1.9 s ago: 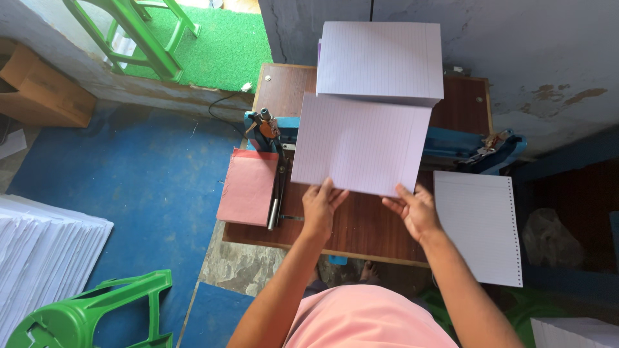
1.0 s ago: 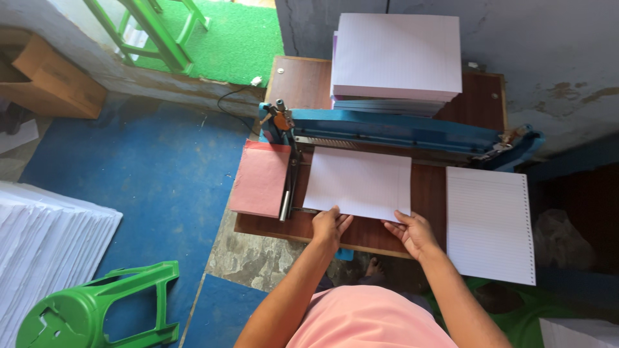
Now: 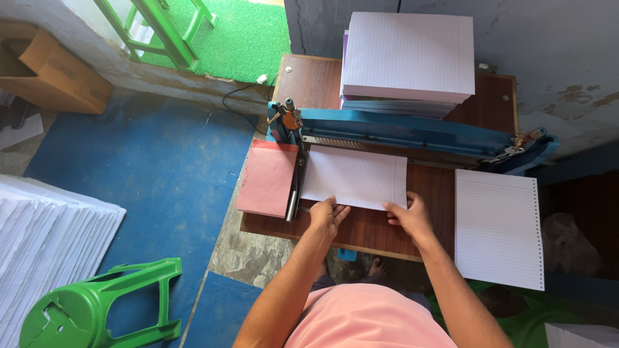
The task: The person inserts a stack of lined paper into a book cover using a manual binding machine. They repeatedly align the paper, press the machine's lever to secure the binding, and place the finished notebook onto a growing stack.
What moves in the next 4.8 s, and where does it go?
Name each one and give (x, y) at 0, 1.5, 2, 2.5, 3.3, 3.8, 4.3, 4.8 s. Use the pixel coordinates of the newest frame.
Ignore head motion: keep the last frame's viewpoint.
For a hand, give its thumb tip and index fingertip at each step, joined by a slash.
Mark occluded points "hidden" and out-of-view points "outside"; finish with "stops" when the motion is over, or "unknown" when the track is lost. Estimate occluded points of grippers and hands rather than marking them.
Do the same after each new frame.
bunch of lined paper sheets: (354, 178) (355, 181) (357, 180) (356, 181) (367, 185) (403, 181) (424, 181) (457, 212)
left hand: (332, 194)/(337, 195) (332, 197)/(333, 205) (333, 197)/(333, 206) (330, 201)/(334, 205) (364, 209)/(373, 196) (392, 187)/(400, 175) (410, 181)/(411, 178) (435, 208)/(429, 205)
right hand: (386, 205)/(400, 194) (378, 211)/(397, 189) (380, 206)/(401, 188) (400, 200)/(400, 199) (419, 212)/(418, 209) (427, 193)/(423, 180) (463, 199)/(457, 185) (498, 229)/(492, 218)

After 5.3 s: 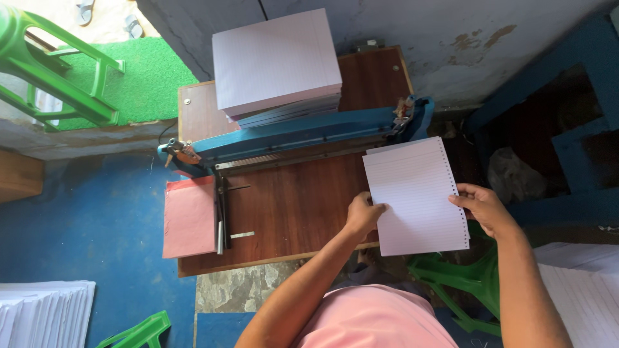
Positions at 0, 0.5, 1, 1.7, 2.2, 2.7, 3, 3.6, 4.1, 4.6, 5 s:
bunch of lined paper sheets: (276, 59) (276, 59) (276, 59) (276, 59) (276, 59) (276, 59) (276, 59) (276, 59) (270, 50) (260, 49) (257, 51)
left hand: (385, 205)/(378, 197) (386, 202)/(375, 190) (385, 201)/(377, 185) (390, 197)/(384, 191) (342, 169)/(334, 164) (307, 168)/(305, 165) (300, 177)/(299, 173) (296, 182)/(295, 178) (287, 176)/(287, 172) (218, 112)/(193, 93) (215, 92)/(209, 86)
right hand: (449, 199)/(448, 191) (449, 193)/(455, 183) (450, 191)/(455, 182) (440, 183)/(447, 192) (380, 126)/(387, 116) (304, 93)/(301, 82) (301, 85)/(301, 82) (299, 85)/(300, 80) (298, 72)/(302, 74) (291, 65)/(294, 66) (294, 57)/(295, 56)

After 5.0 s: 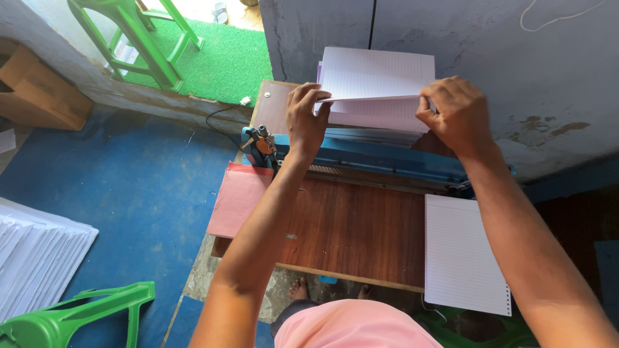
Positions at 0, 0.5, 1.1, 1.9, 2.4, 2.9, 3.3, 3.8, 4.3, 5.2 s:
bunch of lined paper sheets: (375, 77) (373, 163) (351, 201) (360, 196) (359, 196) (358, 199) (360, 201) (357, 207) (345, 219) (335, 205)
left hand: (328, 101)/(327, 94) (316, 149)/(314, 146) (307, 195)/(310, 191) (307, 191)/(311, 188) (303, 192)/(308, 190) (303, 192)/(307, 189) (303, 195)/(309, 191) (283, 199)/(304, 198) (293, 218)/(304, 222) (316, 221)/(316, 216)
right hand: (424, 95)/(427, 95) (424, 143)/(428, 144) (393, 205)/(400, 188) (404, 207)/(404, 199) (412, 205)/(406, 200) (419, 207)/(418, 202) (421, 208)/(415, 205) (422, 219)/(417, 216) (396, 244)/(400, 235) (379, 224)/(378, 219)

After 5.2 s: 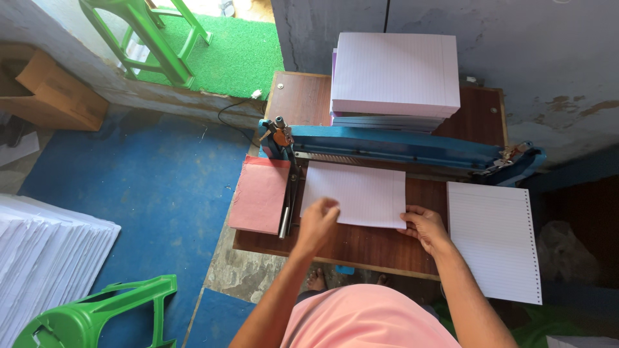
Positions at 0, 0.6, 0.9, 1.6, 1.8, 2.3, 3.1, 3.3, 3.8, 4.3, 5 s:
bunch of lined paper sheets: (354, 194) (348, 192) (347, 192) (346, 195) (346, 195) (345, 195) (346, 195) (347, 196) (351, 198) (359, 199) (416, 180)
left hand: (336, 211)/(336, 206) (330, 212)/(328, 215) (327, 210)/(323, 213) (321, 213)/(327, 213) (321, 216)/(325, 215) (323, 216)/(325, 215) (325, 217)/(322, 217) (323, 217)/(323, 216) (353, 248)/(347, 225) (353, 224)/(357, 212) (374, 190)/(377, 182)
right hand: (400, 212)/(398, 207) (395, 210)/(394, 205) (391, 208)/(395, 200) (385, 203)/(396, 193) (379, 201)/(395, 190) (379, 203)/(390, 193) (389, 201)/(401, 191) (389, 205)/(401, 192) (394, 218)/(403, 202) (405, 220)/(401, 207) (421, 206)/(416, 191)

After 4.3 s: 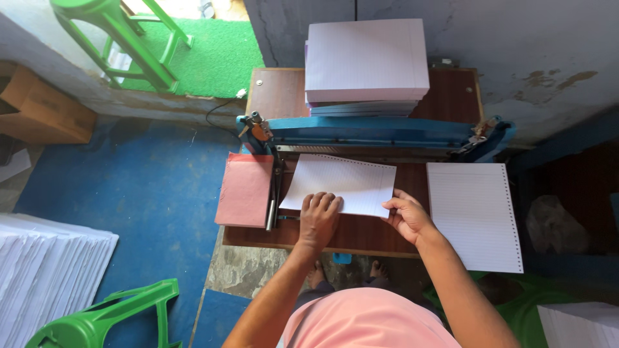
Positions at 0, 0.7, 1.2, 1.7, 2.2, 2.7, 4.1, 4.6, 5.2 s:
bunch of lined paper sheets: (339, 186) (387, 161) (417, 201) (475, 223) (481, 219) (479, 217) (474, 216) stops
left hand: (336, 210)/(338, 198) (347, 173)/(349, 165) (388, 194)/(385, 194) (436, 217)/(435, 217) (445, 213)/(438, 210) (444, 211)/(432, 202) (385, 168)/(375, 162) (366, 155)/(358, 149) (362, 152)/(356, 148)
right hand: (386, 202)/(382, 190) (398, 186)/(394, 173) (454, 211)/(449, 204) (509, 231)/(506, 222) (512, 225)/(516, 212) (513, 226)/(515, 214) (448, 125)/(457, 114) (400, 89)/(403, 79) (399, 85)/(401, 83)

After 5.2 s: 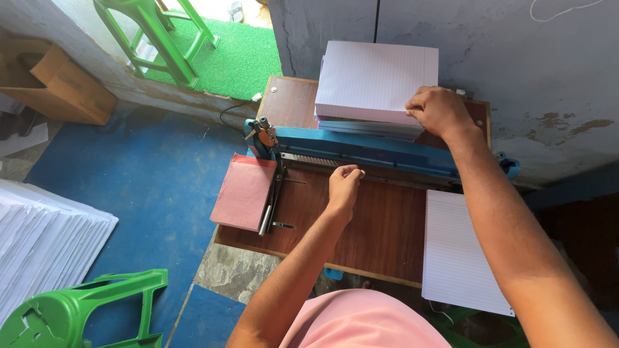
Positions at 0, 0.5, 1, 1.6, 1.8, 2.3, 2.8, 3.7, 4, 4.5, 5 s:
bunch of lined paper sheets: (378, 77) (378, 77) (378, 73) (379, 74) (378, 75) (375, 84) (360, 131) (336, 214) (339, 202) (330, 196) (328, 194)
left hand: (362, 172)/(357, 167) (369, 165)/(368, 161) (371, 131)/(378, 129) (347, 87)/(352, 93) (346, 90)/(353, 96) (339, 109)/(345, 114) (317, 163)/(323, 168) (304, 235)/(310, 241) (308, 218)/(314, 222) (300, 205)/(306, 210) (297, 206)/(303, 209)
right hand: (405, 111)/(408, 110) (408, 110)/(409, 110) (411, 105)/(409, 103) (409, 109)/(409, 106) (402, 113)/(409, 104) (416, 115)/(405, 122) (404, 167)/(397, 161) (376, 240)/(372, 237) (377, 226)/(375, 224) (365, 213)/(363, 212) (363, 212)/(367, 209)

